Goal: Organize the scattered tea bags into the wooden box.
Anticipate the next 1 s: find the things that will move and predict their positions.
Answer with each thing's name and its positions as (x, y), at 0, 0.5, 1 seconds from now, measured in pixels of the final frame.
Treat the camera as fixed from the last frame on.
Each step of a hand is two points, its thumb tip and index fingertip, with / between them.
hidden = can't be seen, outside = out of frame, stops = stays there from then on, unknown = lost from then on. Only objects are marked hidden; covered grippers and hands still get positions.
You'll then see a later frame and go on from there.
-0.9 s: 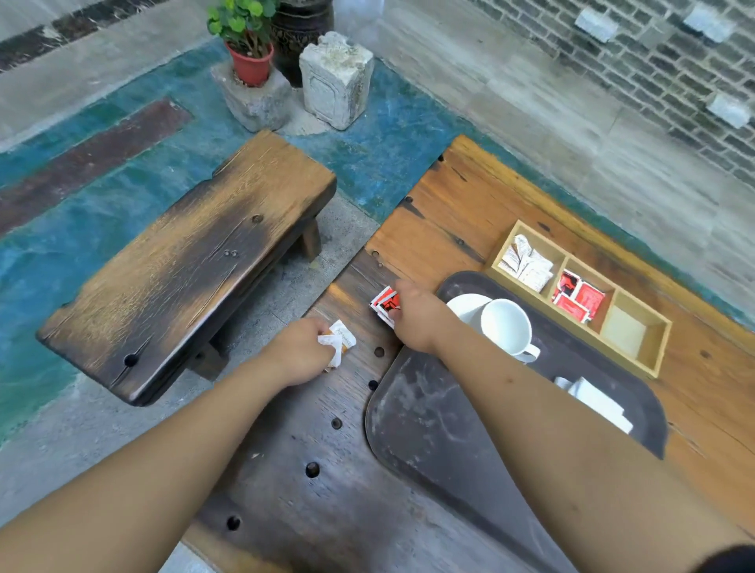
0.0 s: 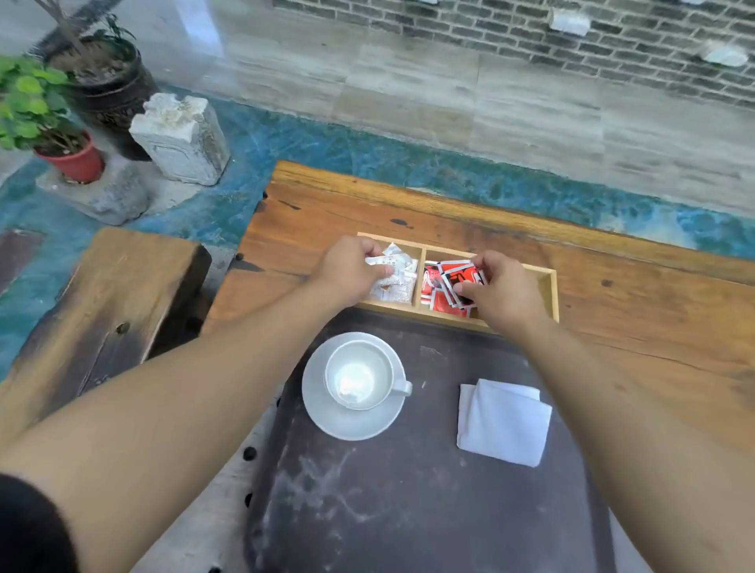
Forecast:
left hand: (391, 268)/(379, 270) (400, 278)/(389, 252) (396, 276)/(380, 265)
right hand: (457, 284)/(467, 275) (452, 294)/(463, 268) (467, 298)/(482, 309)

